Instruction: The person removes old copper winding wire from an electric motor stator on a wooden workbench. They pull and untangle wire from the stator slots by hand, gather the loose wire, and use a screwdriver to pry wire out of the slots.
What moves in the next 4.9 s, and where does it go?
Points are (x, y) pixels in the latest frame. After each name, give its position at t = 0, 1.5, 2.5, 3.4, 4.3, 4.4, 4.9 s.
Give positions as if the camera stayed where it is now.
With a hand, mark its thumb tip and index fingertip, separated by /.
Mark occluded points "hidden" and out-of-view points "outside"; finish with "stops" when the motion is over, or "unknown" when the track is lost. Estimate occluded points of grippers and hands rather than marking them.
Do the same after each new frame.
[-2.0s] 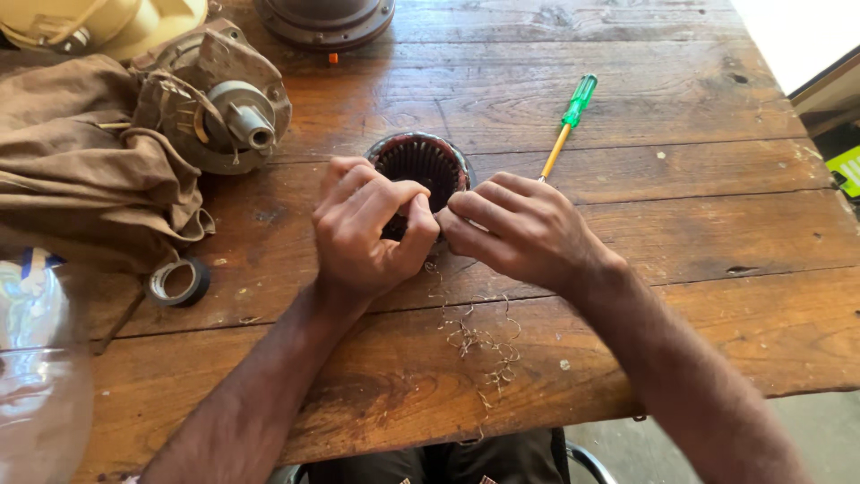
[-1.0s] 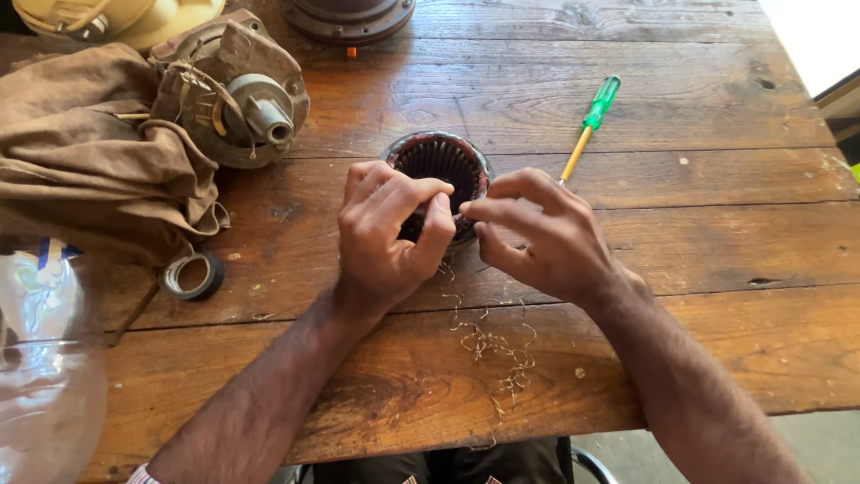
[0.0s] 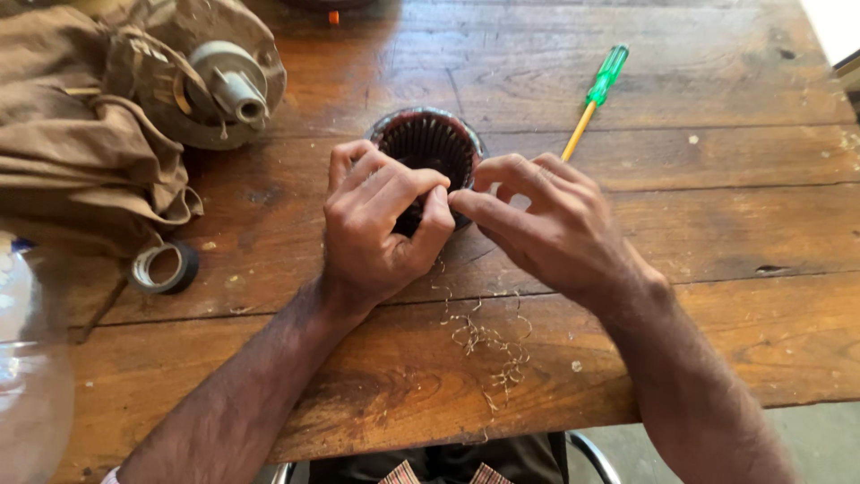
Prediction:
left hand: (434, 188)/(437, 188) (432, 191)/(427, 196) (433, 191)/(428, 196) (436, 197)/(434, 197) (452, 204)/(450, 193) (451, 200)/(451, 189) (446, 197)/(447, 186)
right hand: (467, 218)/(455, 202) (470, 213)/(452, 201) (460, 197)/(461, 186) (456, 212)/(463, 204) (458, 204)/(468, 188) (462, 204)/(472, 182) (458, 208)/(461, 189)

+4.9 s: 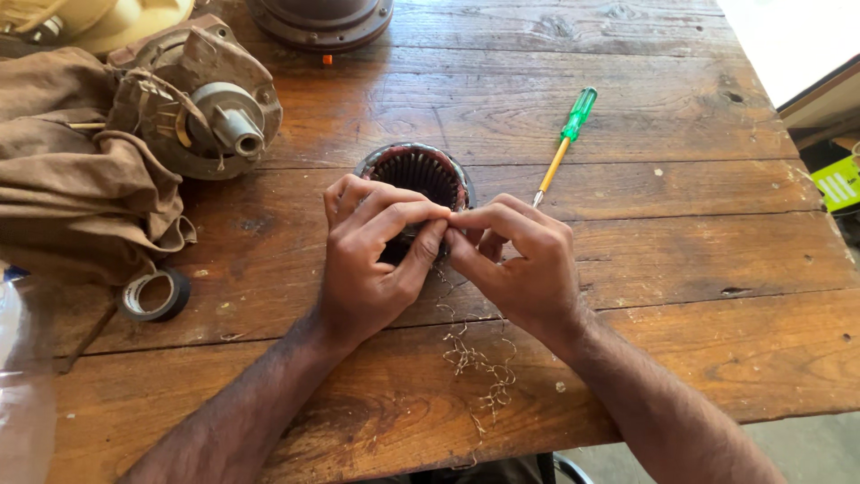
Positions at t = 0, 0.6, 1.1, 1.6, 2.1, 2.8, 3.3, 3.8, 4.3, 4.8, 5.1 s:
long crinkled strand of winding wire: (474, 360) (479, 362) (479, 357) (473, 356) (468, 352) (467, 355) (446, 329) (480, 268) (450, 242) (418, 261) (416, 274)
left hand: (440, 225)/(441, 215) (449, 230)/(447, 225) (448, 242)/(444, 227) (467, 253)/(455, 244) (445, 244)/(461, 213) (447, 241)/(460, 219) (443, 242)/(459, 210) (469, 294)/(475, 268) (446, 247)/(451, 188) (434, 262)/(382, 179) (466, 321)/(344, 164)
right hand: (451, 235)/(454, 217) (459, 234)/(460, 227) (472, 219)/(470, 229) (478, 214)/(467, 219) (459, 236)/(456, 238) (467, 234)/(449, 229) (582, 186)/(557, 192) (460, 288)/(437, 259) (476, 253)/(459, 237) (474, 259)/(466, 245) (475, 240)/(465, 223)

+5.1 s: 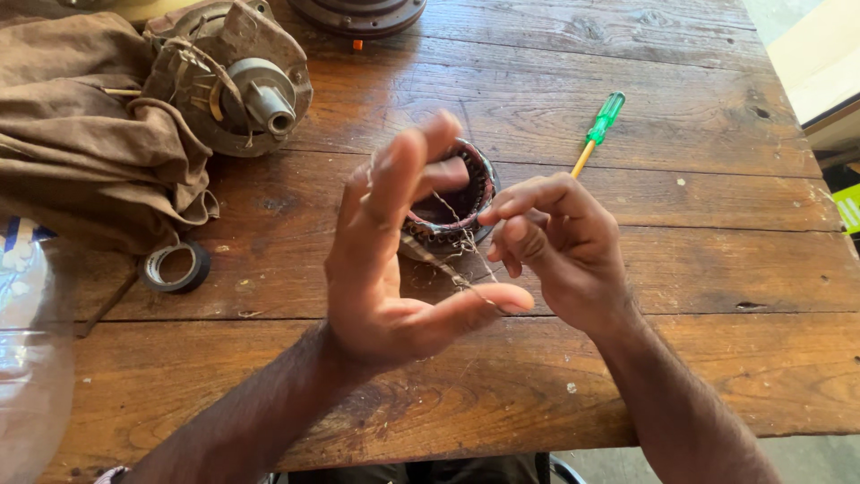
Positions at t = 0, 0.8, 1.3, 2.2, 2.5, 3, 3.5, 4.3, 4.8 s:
long crinkled strand of winding wire: (457, 262) (463, 207) (483, 196) (355, 314) (411, 294) (460, 313) (450, 332) (385, 370) (452, 316)
left hand: (510, 313)/(406, 138) (496, 220)/(471, 140) (556, 391)/(535, 194) (416, 243)/(326, 86) (382, 216)/(304, 78) (486, 238)/(492, 221) (510, 254)/(517, 254) (487, 281)/(483, 276) (488, 234)/(496, 210)
right hand: (515, 232)/(504, 214) (715, 204)/(657, 219) (606, 165)/(567, 180) (424, 336)/(428, 290) (413, 436)/(390, 401) outside outside (463, 266)/(459, 234) (620, 302)/(584, 258)

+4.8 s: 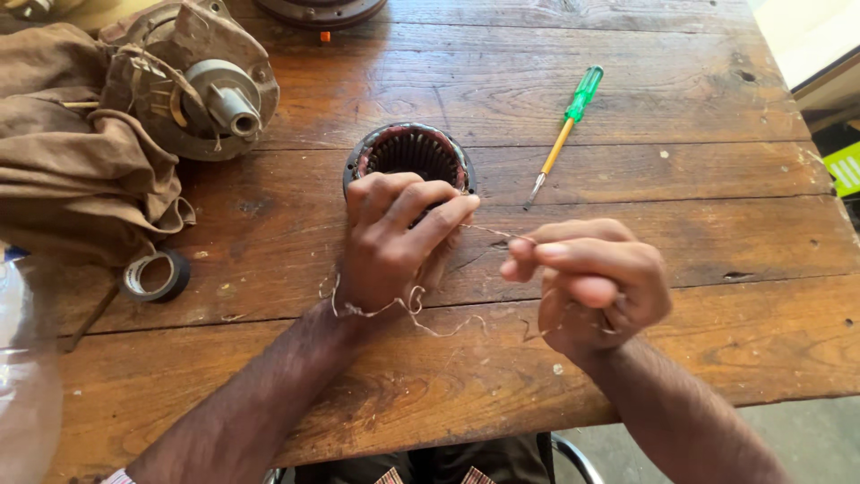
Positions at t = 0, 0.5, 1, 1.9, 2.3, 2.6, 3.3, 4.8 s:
round motor stator with copper windings: (408, 181) (403, 190) (403, 190) (403, 190) (403, 190) (403, 190) (412, 183) (443, 135)
long crinkled strand of winding wire: (423, 307) (491, 355) (341, 180) (362, 313) (401, 362) (404, 362) (347, 363) (379, 320)
left hand: (460, 220)/(465, 197) (588, 146)/(626, 118) (550, 294)/(575, 282) (612, 121)/(635, 109) (595, 471)/(580, 357) outside/(574, 476) (445, 256)/(440, 180) (513, 327)/(490, 327)
right hand: (582, 282)/(548, 239) (480, 172)/(479, 167) outside outside/(545, 387) (483, 230)/(463, 229) (459, 139)/(443, 146) (462, 157)/(465, 138) (465, 168)/(470, 164)

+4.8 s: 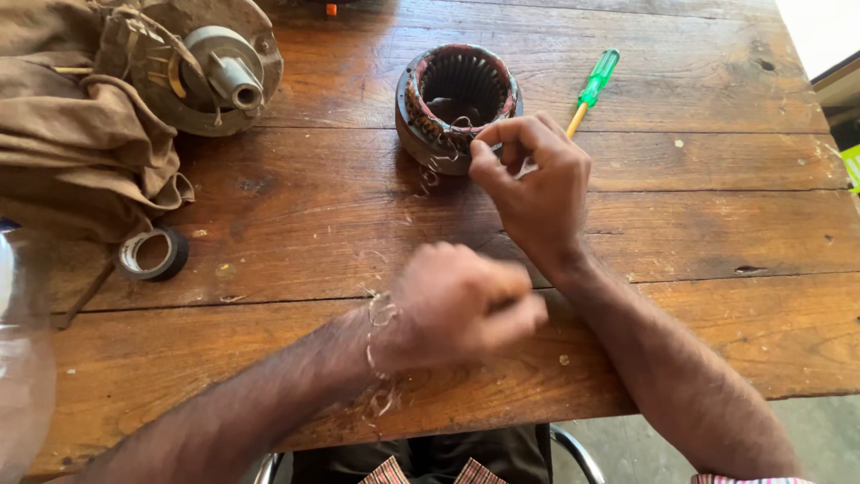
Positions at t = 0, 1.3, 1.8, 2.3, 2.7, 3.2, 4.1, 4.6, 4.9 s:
long crinkled strand of winding wire: (383, 307) (362, 299) (347, 300) (320, 296) (322, 292) (344, 265) (348, 256) (365, 269) (360, 259)
left hand: (529, 317)/(503, 316) (485, 213)/(460, 143) (475, 194)/(473, 151) (436, 151)/(477, 148) (435, 149)/(488, 146) (451, 173)/(454, 134) (468, 205)/(468, 134) (466, 210)/(470, 138) (469, 201)/(473, 160)
right hand: (480, 144)/(486, 139) (472, 140)/(478, 137) (477, 147)/(467, 145) (470, 156)/(470, 141) (488, 142)/(478, 162) (516, 114)/(491, 157) (518, 146)/(488, 124) (500, 158)/(479, 126) (508, 152)/(476, 129)

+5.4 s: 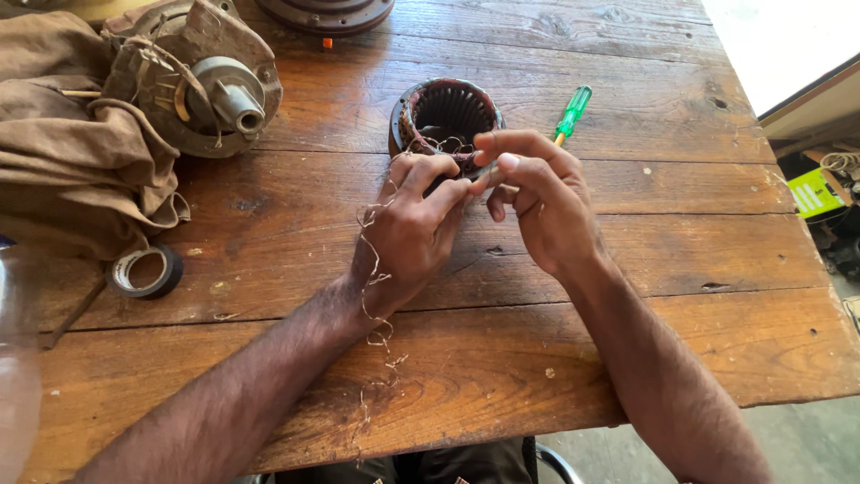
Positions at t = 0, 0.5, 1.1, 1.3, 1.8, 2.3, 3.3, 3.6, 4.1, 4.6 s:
long crinkled strand of winding wire: (375, 273) (371, 276) (366, 274) (364, 271) (359, 267) (361, 263) (357, 272) (355, 273) (390, 286) (367, 285)
left hand: (465, 199)/(467, 186) (460, 207)/(465, 187) (465, 195)/(465, 181) (467, 191)/(464, 174) (469, 180)/(465, 165) (466, 187)/(466, 175) (458, 197)/(456, 186) (465, 203)/(476, 193) (505, 269)/(468, 295) (480, 260)/(494, 197)
right hand: (507, 153)/(481, 135) (506, 141)/(499, 133) (474, 189)/(479, 170) (465, 188)/(477, 159) (463, 184)/(478, 169) (459, 179)/(471, 159) (466, 228)/(465, 214) (481, 203)/(482, 210) (557, 193)/(518, 160) (436, 315)/(439, 302)

